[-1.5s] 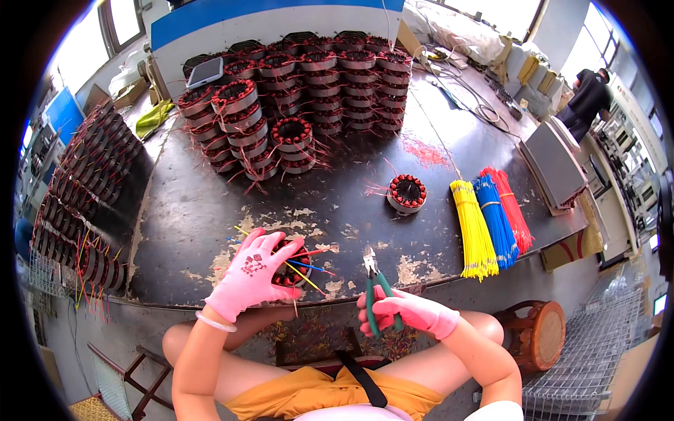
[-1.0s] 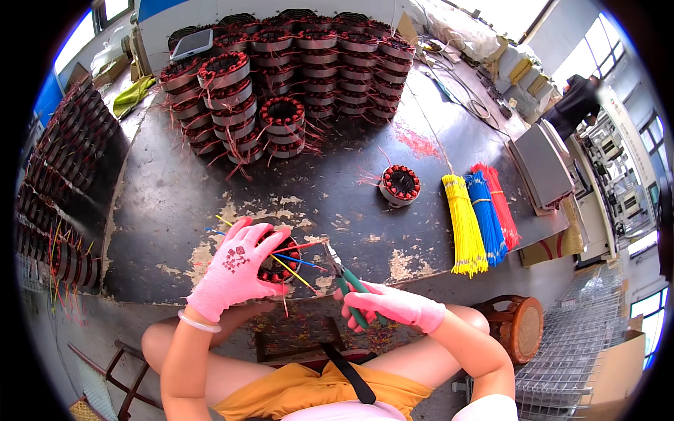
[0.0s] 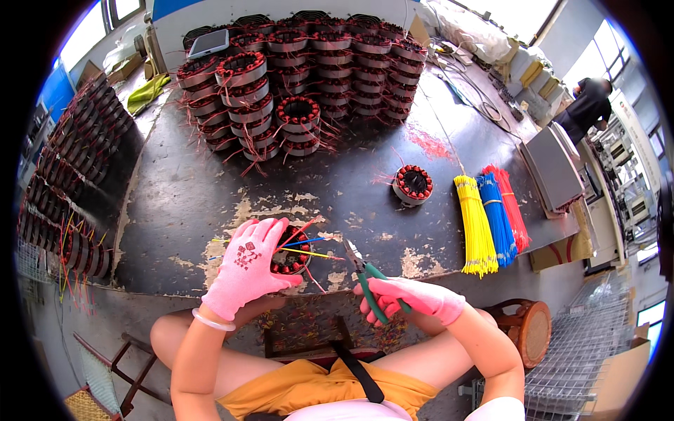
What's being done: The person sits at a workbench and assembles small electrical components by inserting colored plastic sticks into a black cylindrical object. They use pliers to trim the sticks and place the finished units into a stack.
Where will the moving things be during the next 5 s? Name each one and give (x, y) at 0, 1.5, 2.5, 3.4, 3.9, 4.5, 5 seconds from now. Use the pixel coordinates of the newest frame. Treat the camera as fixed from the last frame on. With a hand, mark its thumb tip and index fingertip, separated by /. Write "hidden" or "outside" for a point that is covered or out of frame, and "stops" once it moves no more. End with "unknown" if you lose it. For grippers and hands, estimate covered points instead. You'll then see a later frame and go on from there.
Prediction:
stator with colored lead wires: (286, 250) (283, 253) (268, 243) (146, 272) (160, 272) (42, 271) (57, 248)
green-handled cutting pliers: (366, 274) (359, 258) (344, 254) (187, 202) stops
left hand: (293, 279)/(283, 222) (295, 280)/(283, 223) (296, 261)/(255, 223) (177, 285)/(147, 253) (179, 285)/(143, 251) (86, 273)/(52, 237) (76, 238)/(55, 221)
right hand: (370, 281)/(357, 295) (361, 266)/(354, 283) (345, 254)/(336, 277) (188, 217)/(198, 182) (325, 202)/(328, 173) (309, 267)/(301, 236) (314, 263)/(306, 233)

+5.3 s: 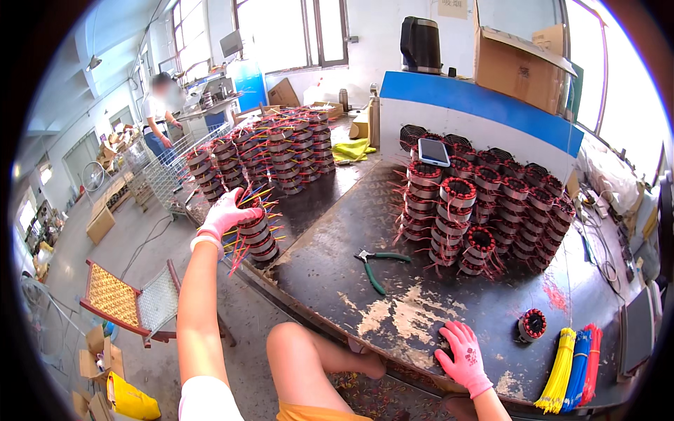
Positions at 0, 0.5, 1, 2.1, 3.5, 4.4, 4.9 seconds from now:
stator with colored lead wires: (251, 212) (253, 209) (254, 209) (265, 212) stops
stator with red copper windings: (531, 325) (531, 325) (531, 325) (484, 337) (415, 351) (425, 348) (429, 343)
left hand: (260, 213)/(242, 191) (265, 211)/(245, 190) (265, 209)/(243, 187) (407, 368)/(426, 346) (404, 377)/(415, 354) (413, 373)/(426, 350) (424, 363)/(433, 343)

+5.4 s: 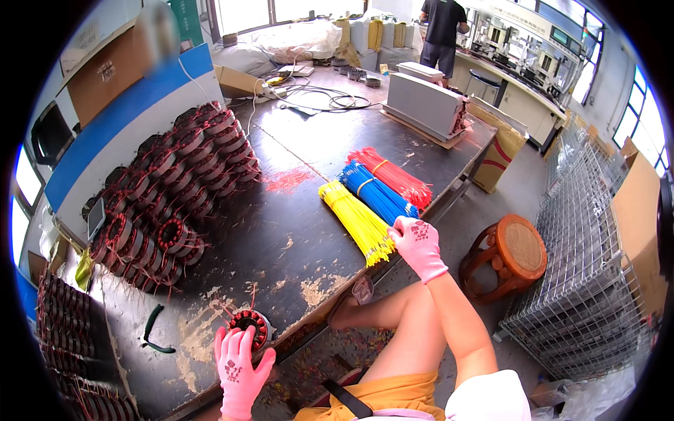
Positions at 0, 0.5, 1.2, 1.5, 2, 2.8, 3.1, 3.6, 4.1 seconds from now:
stator with red copper windings: (250, 329) (251, 330) (242, 333) (241, 342) (249, 344) stops
yellow lead wire: hidden hidden (391, 227) (258, 280) (229, 344) stops
left hand: (270, 353)/(251, 330) (273, 342)/(260, 321) (265, 351)/(251, 334) (261, 360)/(246, 342) (247, 334)/(246, 322) (247, 332)/(246, 320) (245, 331)/(244, 317) (246, 327)/(244, 314) (247, 325)/(242, 313)
right hand: (388, 230)/(397, 233) (395, 221)/(397, 218) (419, 250)/(421, 251) (324, 309)/(318, 307) (283, 342)/(280, 328) (410, 233)/(411, 255) (387, 253)/(383, 269) (267, 317)/(283, 316) (260, 317)/(276, 323)

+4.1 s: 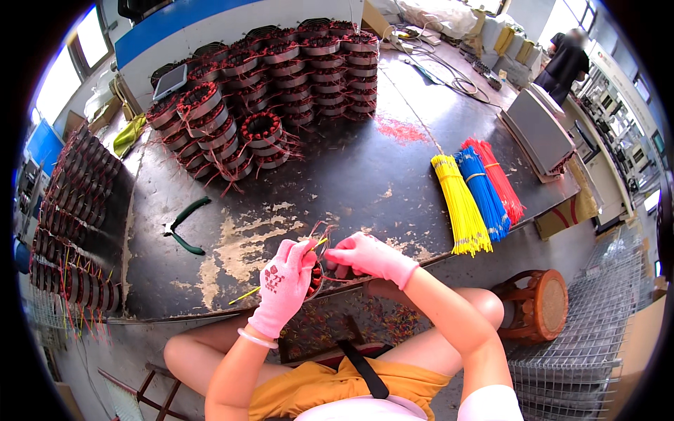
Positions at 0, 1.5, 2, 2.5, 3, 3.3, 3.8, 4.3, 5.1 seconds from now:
yellow lead wire: (278, 274) (283, 277) (276, 279) (285, 280) (288, 279) stops
left hand: (310, 258)/(312, 242) (320, 266)/(321, 256) (328, 267)/(330, 257) (335, 267)/(331, 258) (337, 271)/(334, 264) (337, 269)/(336, 260) (335, 270)/(336, 264) stops
right hand: (326, 254)/(336, 266) (344, 265)/(342, 259) (343, 259)/(340, 253) (344, 260)/(343, 256) (347, 261)/(348, 253) (350, 269)/(344, 251) (348, 273)/(349, 263) (350, 266)/(354, 256) (347, 262)/(347, 265)

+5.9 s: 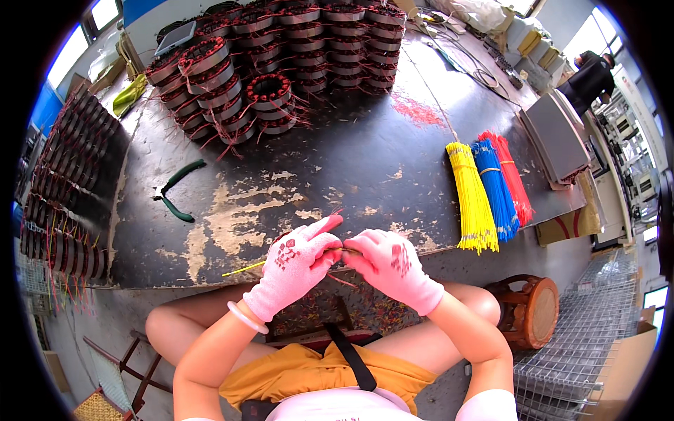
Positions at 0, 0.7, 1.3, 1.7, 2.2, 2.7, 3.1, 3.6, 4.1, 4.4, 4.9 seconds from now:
yellow lead wire: (282, 259) (279, 258) (280, 258) (279, 259) (267, 252) (271, 253) (272, 252) (271, 250) (279, 258) stops
blue lead wire: hidden hidden hidden hidden hidden hidden hidden hidden (343, 233) (269, 252) (273, 256)
left hand: (333, 255)/(334, 247) (328, 255)/(330, 247) (329, 256)/(332, 247) (329, 255)/(330, 247) (303, 251)/(309, 237) (300, 239)/(299, 223) (300, 238)/(301, 221) (300, 237)/(301, 220) (374, 285)/(386, 271) (308, 246)/(313, 232) (305, 235)/(308, 219)
right hand: (348, 252)/(351, 244) (342, 251)/(344, 235) (341, 244)/(337, 255) (345, 259)/(343, 244) (327, 248)/(339, 257) (435, 226)/(437, 231) (504, 233)/(491, 248) (503, 231)/(495, 244) (405, 307)/(412, 316) (347, 238)/(347, 232) (316, 237)/(314, 236)

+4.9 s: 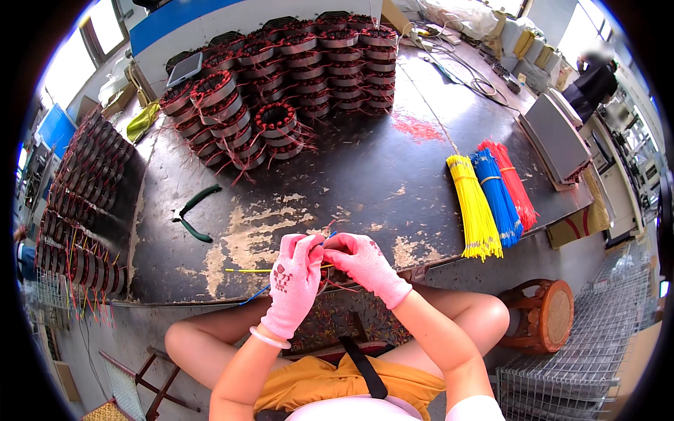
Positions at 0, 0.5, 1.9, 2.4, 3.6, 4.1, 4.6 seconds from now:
left hand: (315, 252)/(317, 237) (324, 260)/(325, 250) (332, 266)/(333, 256) (342, 271)/(340, 264) stops
right hand: (326, 253)/(324, 252) (352, 261)/(350, 253) (352, 256)/(346, 252) (356, 262)/(359, 243) (354, 266)/(360, 249) (356, 269)/(356, 261) (353, 272)/(352, 273)

